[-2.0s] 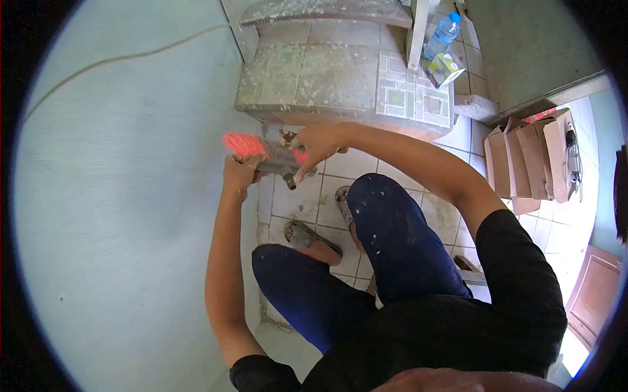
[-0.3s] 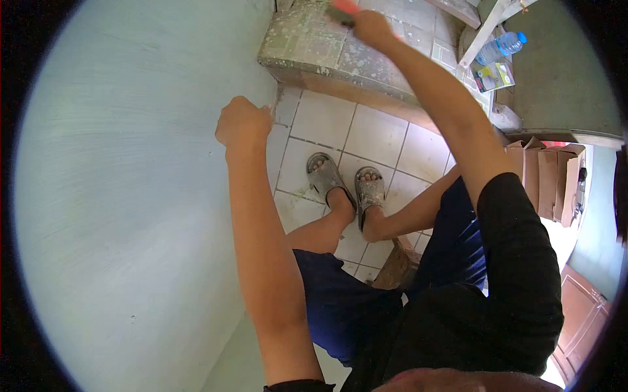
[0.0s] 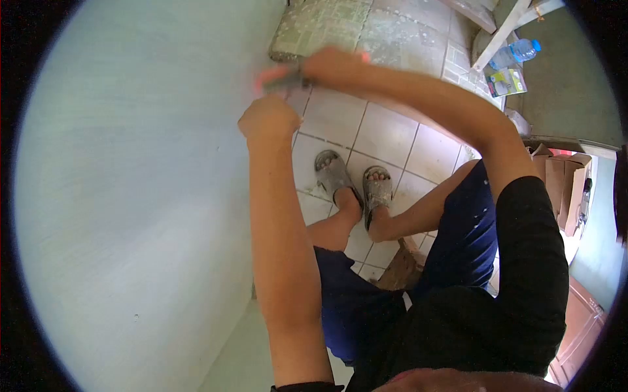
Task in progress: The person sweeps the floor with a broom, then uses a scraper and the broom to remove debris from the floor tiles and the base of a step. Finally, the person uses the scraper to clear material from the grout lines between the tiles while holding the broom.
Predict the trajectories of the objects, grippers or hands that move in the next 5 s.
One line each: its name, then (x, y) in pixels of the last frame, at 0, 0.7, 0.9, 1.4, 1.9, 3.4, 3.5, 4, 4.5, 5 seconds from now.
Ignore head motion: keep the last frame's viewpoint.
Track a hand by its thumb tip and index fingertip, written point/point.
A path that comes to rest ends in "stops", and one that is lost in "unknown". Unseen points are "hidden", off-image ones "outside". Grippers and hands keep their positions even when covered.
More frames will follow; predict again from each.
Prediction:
broom head with orange and gray bristles: (302, 73) (324, 134) (354, 161) (343, 147) (338, 142) (326, 154) (325, 155) (354, 137) (390, 129) (393, 132)
metal scraper with wooden handle: hidden hidden (356, 120) (411, 97) (405, 85) (372, 79) (373, 79) (454, 105) (494, 151) (483, 149)
left hand: (298, 115)/(274, 117) (302, 143)/(284, 126) (324, 146)/(314, 122) (339, 148)/(324, 114) (331, 146)/(308, 112) (320, 155)/(302, 130) (317, 150)/(300, 124) (349, 140)/(327, 109) (392, 132)/(372, 102) (398, 135)/(378, 103)
right hand: (311, 77)/(305, 71) (341, 134)/(340, 126) (363, 154)/(363, 136) (408, 98)/(403, 84) (401, 75)/(395, 79) (364, 69)/(357, 74) (363, 68)/(358, 74) (450, 105)/(450, 94) (491, 150)/(491, 155) (486, 147)/(485, 151)

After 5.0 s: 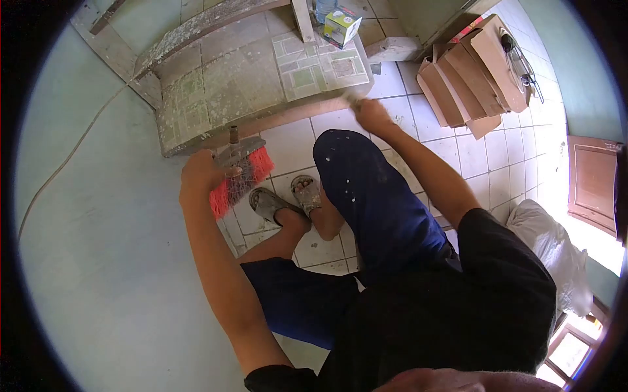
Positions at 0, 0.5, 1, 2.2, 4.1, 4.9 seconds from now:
broom head with orange and gray bristles: (235, 171) (237, 165) (251, 158) (286, 142) (397, 112) (354, 115)
metal scraper with wooden handle: (356, 104) (319, 108) (278, 114) (292, 116) (238, 172) (242, 187)
left hand: (235, 172)/(215, 159) (236, 173)/(215, 157) (247, 173)/(237, 150) (287, 151)/(272, 130) (231, 185)/(226, 174) (231, 198)/(229, 193)
right hand: (356, 100)/(363, 103) (343, 171)/(345, 170) (284, 124)/(278, 114) (302, 158)/(296, 135) (403, 123)/(404, 121) (361, 131)/(361, 128)

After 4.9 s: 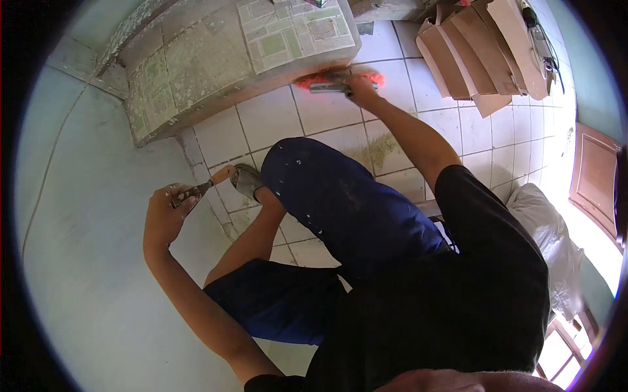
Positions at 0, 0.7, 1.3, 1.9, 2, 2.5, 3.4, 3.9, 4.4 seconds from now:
broom head with orange and gray bristles: (339, 81) (358, 90) (425, 95) (377, 82) (365, 84) (334, 89) (336, 97) (415, 111) (405, 118)
metal scraper with wooden handle: (203, 187) (204, 186) (210, 186) (212, 182) (212, 184) (208, 196) (198, 198) (199, 185) (283, 145)
left hand: (192, 201)/(191, 194) (193, 199)/(191, 194) (195, 199)/(194, 194) (198, 194)/(197, 189) (198, 196)/(197, 191) (199, 208)/(195, 203) (189, 211)/(185, 205) (190, 196)/(185, 194) (273, 143)/(265, 140)
right hand: (348, 100)/(348, 96) (370, 102)/(371, 99) (423, 107)/(427, 104) (385, 97)/(382, 92) (370, 100)/(368, 96) (346, 102)/(346, 100) (339, 109)/(339, 96) (413, 124)/(417, 114) (294, 156)/(293, 137)

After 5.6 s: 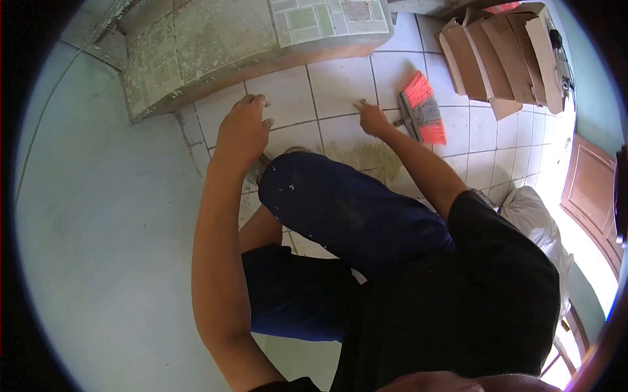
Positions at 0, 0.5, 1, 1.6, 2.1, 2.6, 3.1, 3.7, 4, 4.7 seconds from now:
metal scraper with wooden handle: (363, 108) (347, 110) (301, 102) (297, 97) (359, 134) (328, 111) (374, 95) (379, 120) (378, 120) (359, 98)
left hand: (268, 121)/(264, 104) (242, 141)/(236, 126) (227, 166)/(220, 152) (221, 173)/(212, 160) (217, 183)/(207, 167) (221, 175)/(211, 159) (232, 162)/(223, 142) (230, 158)/(221, 138) (234, 157)/(225, 137) (228, 157)/(219, 138)
right hand: (362, 113)/(355, 99) (349, 117)/(343, 109) (309, 112)/(307, 110) (302, 104)/(302, 100) (362, 143)/(361, 139) (337, 123)/(327, 115) (373, 101)/(370, 95) (381, 124)/(377, 117) (379, 127)/(380, 126) (364, 107)/(356, 97)

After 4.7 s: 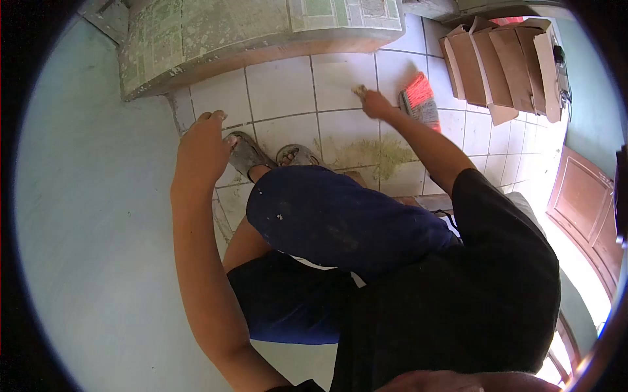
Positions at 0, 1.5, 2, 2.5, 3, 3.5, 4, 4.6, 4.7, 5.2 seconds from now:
broom head with orange and gray bristles: (421, 109) (421, 109) (421, 109) (421, 109) (421, 109) (421, 112) (397, 108) (347, 99) (354, 128) (382, 147)
metal scraper with wooden handle: (362, 93) (319, 102) (359, 106) (318, 97) (256, 129) (222, 140) (187, 140) (172, 166) (168, 169) (165, 180)
left hand: (229, 139)/(221, 118) (220, 161)/(210, 139) (221, 165)/(209, 142) (234, 158)/(217, 138) (249, 119)/(259, 127) (230, 131)/(233, 148) (208, 145)/(199, 159) (192, 165)/(183, 177) (188, 168)/(179, 179) (186, 181)/(177, 189)
right hand: (366, 103)/(359, 92) (325, 113)/(315, 99) (366, 116)/(356, 107) (325, 107)/(311, 93) (276, 119)/(272, 99) (410, 134)/(403, 112) (408, 130)/(396, 119) (358, 112)/(352, 105) (369, 137)/(356, 129) (395, 145)/(391, 144)

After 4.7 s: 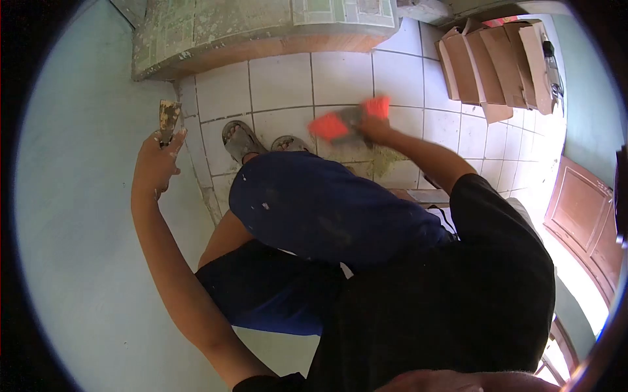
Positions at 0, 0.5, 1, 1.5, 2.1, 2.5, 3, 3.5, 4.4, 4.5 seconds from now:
broom head with orange and gray bristles: (349, 122) (376, 141) (381, 141) (368, 94) (382, 134) (311, 116) (399, 142) (350, 130) (349, 160) (352, 166)
metal scraper with wooden handle: (167, 129) (162, 139) (164, 141) (163, 141) (164, 144) (161, 158) (162, 157) (164, 152) (167, 146) (168, 145)
left hand: (186, 129)/(175, 143) (181, 140)/(173, 152) (182, 139)/(173, 153) (181, 141)/(172, 153) (181, 144)/(173, 159) (179, 159)/(171, 174) (181, 156)/(172, 168) (182, 151)/(173, 164) (187, 144)/(176, 159) (188, 144)/(177, 158)
right hand: (363, 132)/(351, 123) (388, 139)/(384, 138) (396, 152)/(385, 145) (382, 104)/(369, 93) (389, 140)/(383, 139) (324, 133)/(310, 130) (405, 147)/(404, 148) (367, 144)/(361, 140) (362, 167)/(354, 161) (366, 168)/(356, 161)

